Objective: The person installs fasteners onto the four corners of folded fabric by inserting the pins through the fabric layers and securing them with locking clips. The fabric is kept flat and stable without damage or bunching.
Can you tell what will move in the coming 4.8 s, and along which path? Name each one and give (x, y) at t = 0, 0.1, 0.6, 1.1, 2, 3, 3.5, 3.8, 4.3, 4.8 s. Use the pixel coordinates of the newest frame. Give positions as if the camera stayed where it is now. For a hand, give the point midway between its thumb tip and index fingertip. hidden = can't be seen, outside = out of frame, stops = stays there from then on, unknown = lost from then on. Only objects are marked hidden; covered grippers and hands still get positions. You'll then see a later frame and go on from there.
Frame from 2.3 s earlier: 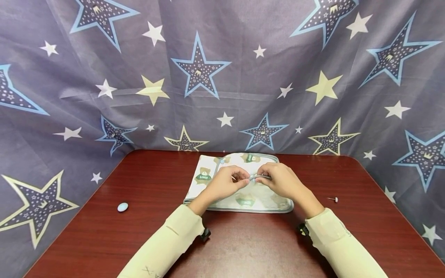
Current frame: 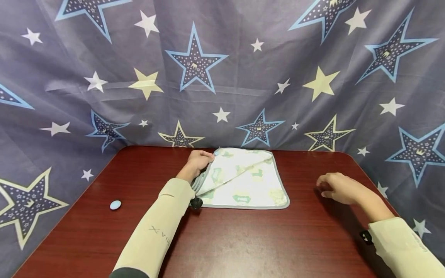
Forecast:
white bear-print folded fabric: (240, 179) (240, 179) (239, 180) (240, 179) (239, 179) (237, 176) (237, 176) (237, 176) (236, 174) (235, 169)
white-headed fastener pin: hidden hidden (333, 197) (328, 192) (306, 186) (287, 180) (280, 178) (276, 177) (269, 175) (260, 173)
left hand: (209, 157) (209, 158) (208, 158) (208, 158) (221, 161) (238, 203) (233, 203) (234, 202) (236, 199) (237, 188)
right hand: (311, 190) (313, 191) (323, 199) (319, 193) (299, 186) (279, 180) (271, 179) (268, 179) (260, 177) (252, 173)

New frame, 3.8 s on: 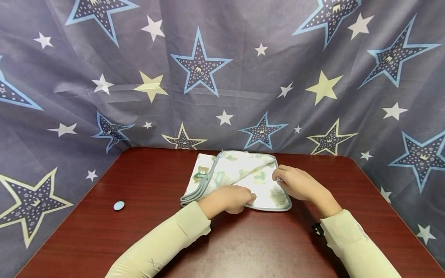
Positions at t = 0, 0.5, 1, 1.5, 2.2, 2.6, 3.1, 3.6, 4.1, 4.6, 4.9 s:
white-headed fastener pin: (279, 180) (272, 177) (263, 175) (257, 179) (257, 183) (257, 184) hidden hidden hidden hidden hidden
left hand: (236, 204) (238, 201) (240, 190) (236, 179) (236, 176) (236, 176) (236, 178) stops
right hand: (271, 181) (262, 179) (255, 175) (248, 180) (248, 184) (248, 185) (247, 184) (247, 178) stops

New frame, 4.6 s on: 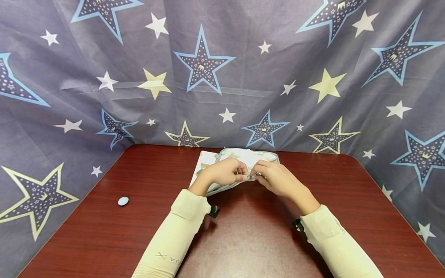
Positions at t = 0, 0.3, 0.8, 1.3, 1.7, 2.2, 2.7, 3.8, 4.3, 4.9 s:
round light blue locking clip: (123, 201) (123, 201) (123, 201) (123, 201) (123, 201) (123, 201) hidden hidden (132, 196) (159, 178)
left hand: (239, 179) (239, 178) (239, 179) (239, 179) (236, 178) (210, 177) (174, 181) (130, 200) (132, 197) (158, 181)

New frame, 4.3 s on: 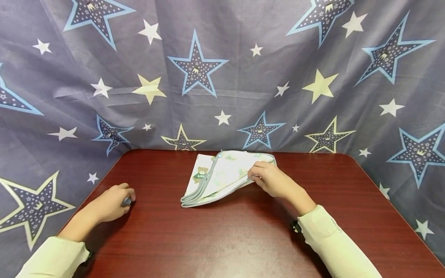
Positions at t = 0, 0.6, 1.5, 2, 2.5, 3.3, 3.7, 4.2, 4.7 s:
round light blue locking clip: (127, 202) (155, 183) (211, 163) (231, 163) (240, 165) (244, 168) stops
left hand: (128, 203) (154, 186) (209, 165) (227, 163) (236, 163) (239, 167) stops

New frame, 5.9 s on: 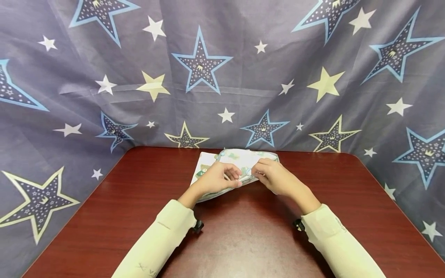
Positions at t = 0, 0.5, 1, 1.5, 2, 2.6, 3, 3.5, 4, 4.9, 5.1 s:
round light blue locking clip: (249, 171) (254, 187) (259, 202) (258, 200) stops
left hand: (235, 180) (234, 190) (233, 201) (232, 208) (230, 193) (218, 169) (214, 160) (216, 158) (218, 158) (233, 156) (238, 159)
right hand: (249, 175) (253, 183) (256, 202) (259, 206) (256, 196) (247, 172) (241, 166) (240, 166) (242, 166) (246, 153) (246, 150)

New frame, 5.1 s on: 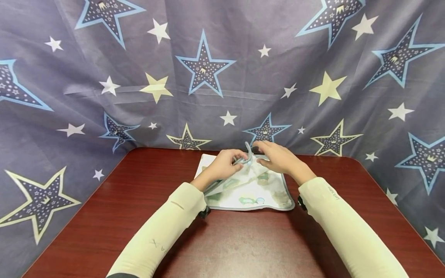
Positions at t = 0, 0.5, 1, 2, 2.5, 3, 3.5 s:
left hand: (240, 162) (248, 177) (250, 190) (247, 194) (245, 187) (221, 160) (225, 158)
right hand: (248, 153) (252, 164) (255, 176) (272, 188) stops

